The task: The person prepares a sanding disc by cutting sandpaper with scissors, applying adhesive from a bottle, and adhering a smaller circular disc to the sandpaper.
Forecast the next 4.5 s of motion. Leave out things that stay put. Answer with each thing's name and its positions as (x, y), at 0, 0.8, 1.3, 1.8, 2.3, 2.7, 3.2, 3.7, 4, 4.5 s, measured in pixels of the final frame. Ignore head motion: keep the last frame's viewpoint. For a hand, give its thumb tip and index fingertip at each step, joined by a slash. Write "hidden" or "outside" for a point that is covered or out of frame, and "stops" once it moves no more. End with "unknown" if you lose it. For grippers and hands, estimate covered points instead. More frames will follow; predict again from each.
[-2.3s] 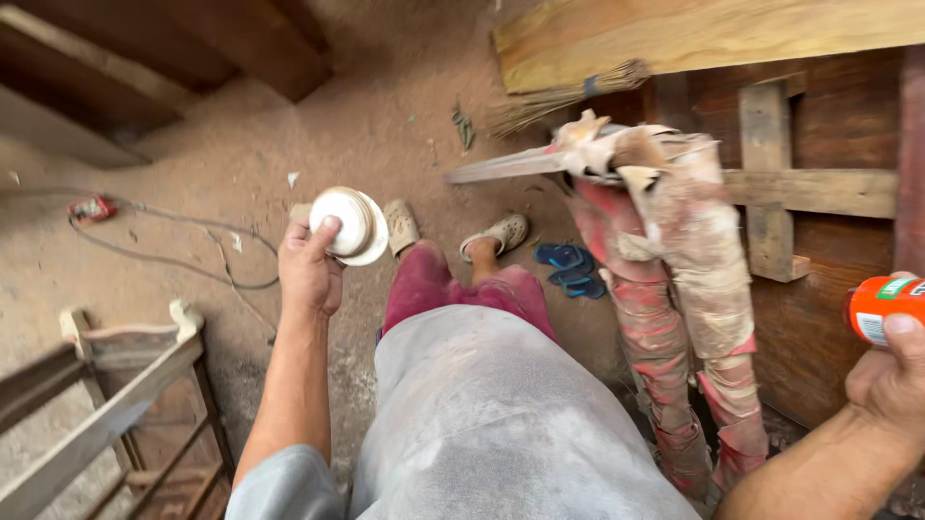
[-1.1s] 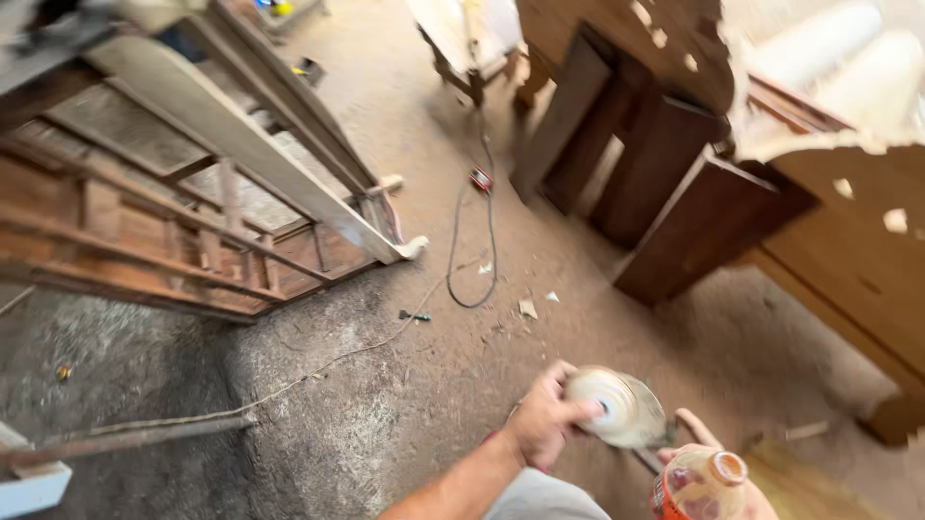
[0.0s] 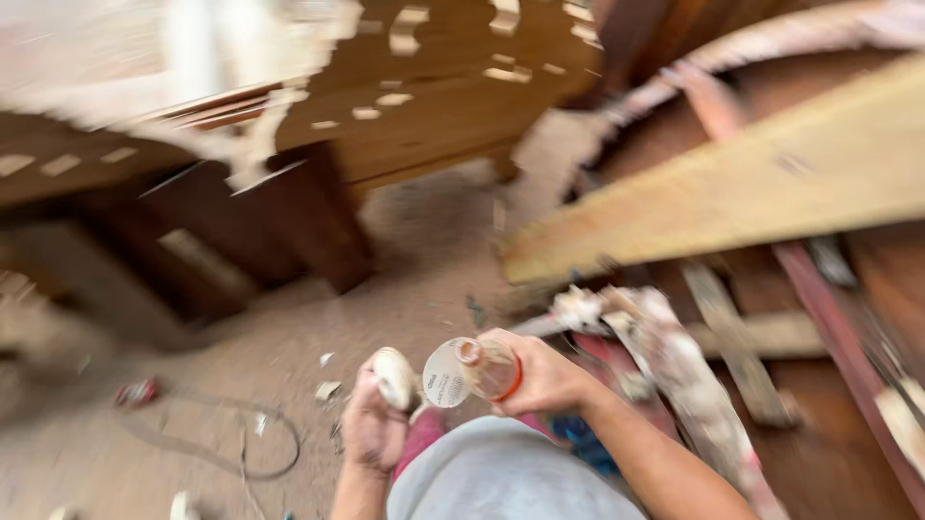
round ridged backing pad: (393, 378) (585, 314) (620, 330) (647, 351) (646, 360) (642, 364) (650, 371) (651, 371) stops
red sandpaper disc with white back: (448, 374) (650, 372) (681, 387) (738, 389) (744, 393) (755, 393) (762, 389) stops
glue bottle with orange label: (488, 368) (673, 384) (666, 410) (708, 408) (713, 415) (725, 420) (727, 410) (728, 412) (727, 412) (734, 410)
left hand: (376, 381)/(386, 351) (573, 296)/(596, 298) (604, 304)/(629, 319) (633, 327)/(647, 320) (630, 331)/(655, 337) (622, 332)/(651, 342) (633, 343)/(656, 344) (639, 355)/(649, 334) (639, 353)/(651, 336) (649, 354)/(659, 337)
right hand: (497, 408)/(471, 355) (656, 422)/(673, 371) (662, 450)/(686, 398) (715, 447)/(743, 393) (723, 458)/(752, 397) (730, 458)/(761, 398) (742, 455)/(761, 390) (751, 451)/(762, 389) (748, 450)/(761, 387) (766, 443)/(766, 387)

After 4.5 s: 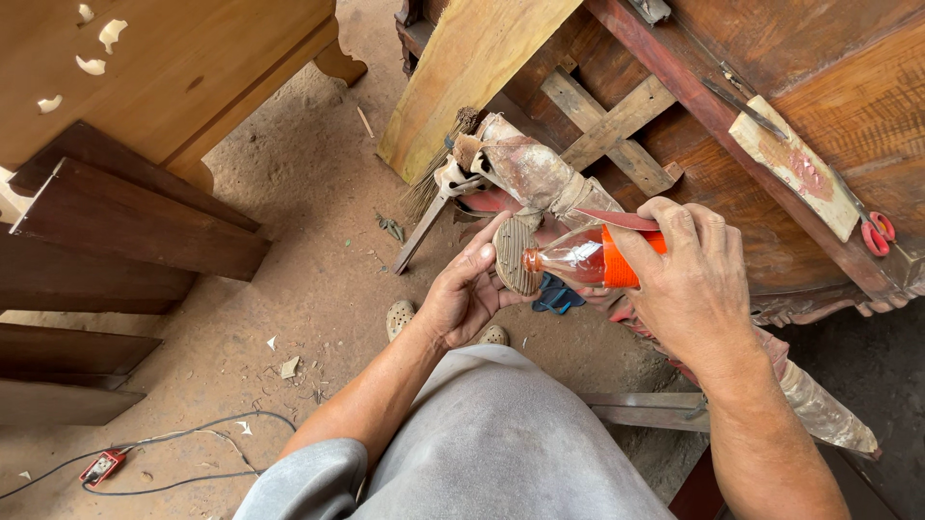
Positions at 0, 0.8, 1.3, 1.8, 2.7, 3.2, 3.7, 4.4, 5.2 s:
round ridged backing pad: (516, 256) (517, 251) (516, 237) (514, 210) (545, 170) (488, 150) (319, 102) (289, 92) (367, 74)
red sandpaper disc with white back: (620, 220) (619, 234) (622, 239) (627, 219) (624, 216) (576, 195) (406, 118) (428, 85) (712, 39)
glue bottle with orange label: (596, 259) (589, 264) (578, 268) (576, 254) (556, 257) (499, 227) (333, 144) (377, 151) (684, 129)
left hand: (487, 243)/(513, 211) (489, 242)/(515, 205) (492, 223)/(514, 191) (486, 197)/(521, 165) (518, 149)/(551, 134) (468, 133)/(501, 117) (302, 23)/outside (266, 30)/(331, 17) (289, 43)/(384, 49)
right hand: (637, 276)/(613, 222) (606, 303)/(621, 236) (596, 303)/(619, 240) (585, 285)/(623, 224) (589, 273)/(637, 217) (530, 239)/(575, 191) (379, 190)/(407, 124) (403, 167)/(423, 103) (653, 111)/(684, 77)

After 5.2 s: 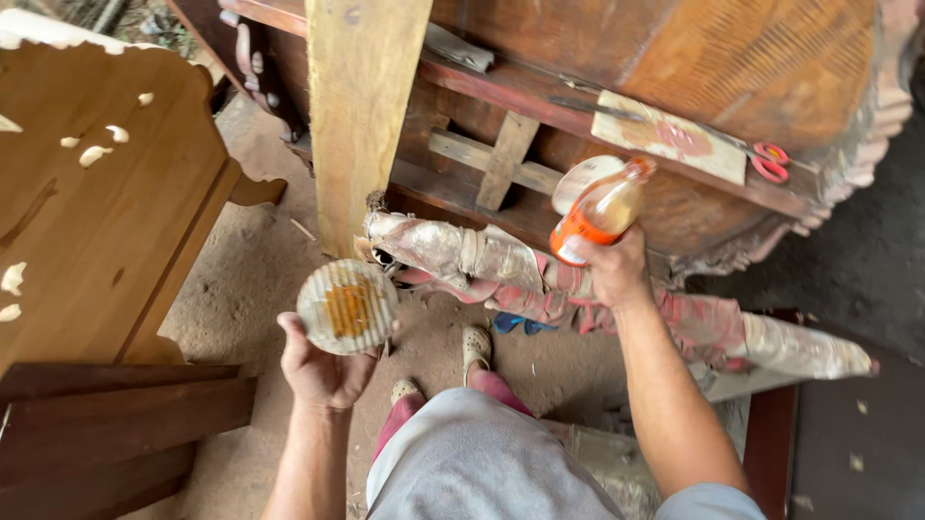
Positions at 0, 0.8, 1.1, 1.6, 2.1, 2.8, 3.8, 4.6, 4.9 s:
round ridged backing pad: (347, 306) (337, 365) (329, 359) (313, 372) (379, 453) outside outside outside outside
red sandpaper disc with white back: (587, 182) (545, 49) (565, 64) (604, 122) (389, 379) outside outside outside outside
glue bottle with orange label: (600, 214) (517, 79) (538, 84) (530, 126) (530, 126) hidden hidden hidden hidden
left hand: (283, 318)/(352, 279) (281, 385)/(322, 343) (274, 374)/(316, 339) (249, 381)/(304, 348) (316, 467)/(373, 410) outside outside outside outside
right hand: (571, 243)/(581, 208) (493, 85)/(541, 61) (510, 94)/(562, 70) (571, 153)/(598, 132) (413, 385)/(400, 386) outside outside outside outside

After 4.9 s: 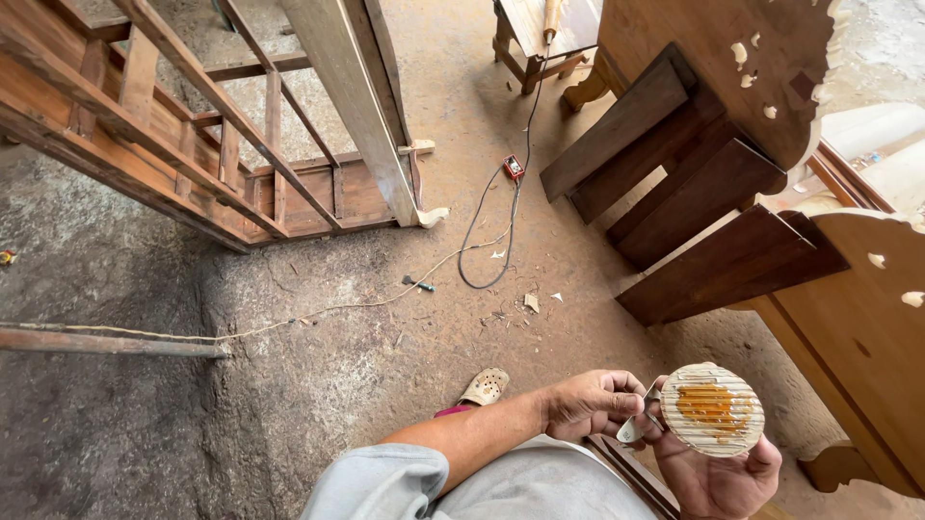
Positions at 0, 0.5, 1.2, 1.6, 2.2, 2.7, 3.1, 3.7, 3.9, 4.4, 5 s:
round ridged backing pad: (711, 409) (717, 418) (695, 404) (697, 414) (716, 427) (717, 430) (725, 430) (673, 425) (669, 421) (679, 407) (681, 384)
red sandpaper disc with white back: (640, 416) (634, 371) (658, 358) (631, 347) (634, 419) (643, 420) (635, 374) (654, 403) (657, 406) (669, 393) (669, 376)
left hand: (637, 398)/(644, 400) (625, 367)/(643, 358) (656, 399)/(658, 346) (618, 346)/(632, 330) (639, 402)/(655, 396) (632, 438)/(647, 405) (629, 379)/(642, 356) (642, 460)/(662, 393) (646, 460)/(668, 396) (645, 491)/(676, 388) (653, 392)/(691, 355)
right hand: (759, 430)/(706, 375) (767, 443)/(712, 376) (746, 429)/(698, 383) (745, 441)/(693, 392) (775, 456)/(718, 391) (776, 459)/(720, 394) (779, 461)/(730, 399) (712, 452)/(675, 395) (700, 446)/(668, 387) (699, 432)/(670, 371) (654, 404)/(701, 366)

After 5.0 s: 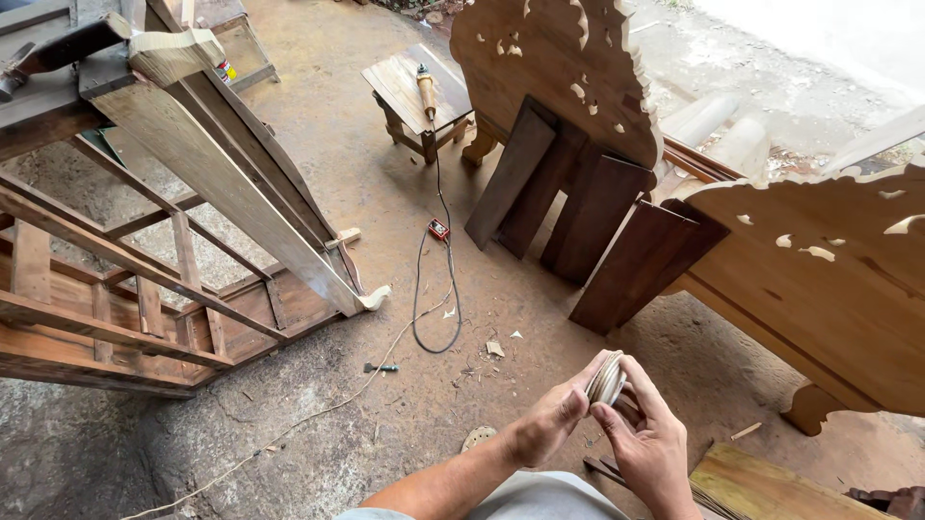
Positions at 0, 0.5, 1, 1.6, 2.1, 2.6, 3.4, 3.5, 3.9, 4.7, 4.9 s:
left hand: (579, 398)/(610, 353) (552, 376)/(606, 361) (557, 377)/(605, 361) (566, 389)/(609, 357) (557, 376)/(604, 354) (555, 383)/(599, 349) (567, 399)/(603, 348) (567, 396)/(607, 351) (571, 399)/(609, 351) (578, 410)/(607, 349) (581, 413)/(604, 348)
right hand: (599, 408)/(624, 359) (594, 415)/(611, 362) (590, 420)/(609, 366) (592, 415)/(609, 364) (593, 414)/(610, 354) (592, 413)/(608, 354) (588, 426)/(601, 363) (587, 425)/(602, 363) (592, 411)/(610, 354) (593, 416)/(610, 359) (597, 405)/(619, 350)

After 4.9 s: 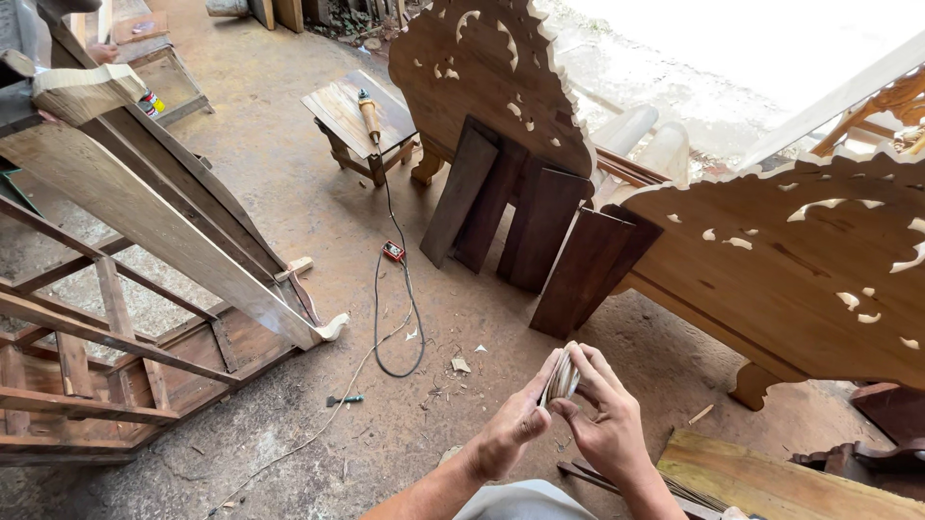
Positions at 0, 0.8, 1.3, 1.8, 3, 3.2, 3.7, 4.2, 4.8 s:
left hand: (539, 412)/(558, 350) (536, 405)/(563, 349) (566, 440)/(554, 345) (538, 414)/(560, 342) (555, 438)/(555, 342) (551, 440)/(556, 343) (517, 398)/(555, 348) (520, 401)/(561, 350) (534, 401)/(567, 344)
right hand: (555, 406)/(571, 351) (547, 415)/(559, 359) (556, 407)/(573, 352) (553, 411)/(569, 354) (549, 412)/(573, 354) (550, 411)/(574, 352) (544, 420)/(562, 359) (544, 425)/(556, 367) (561, 402)/(578, 347)

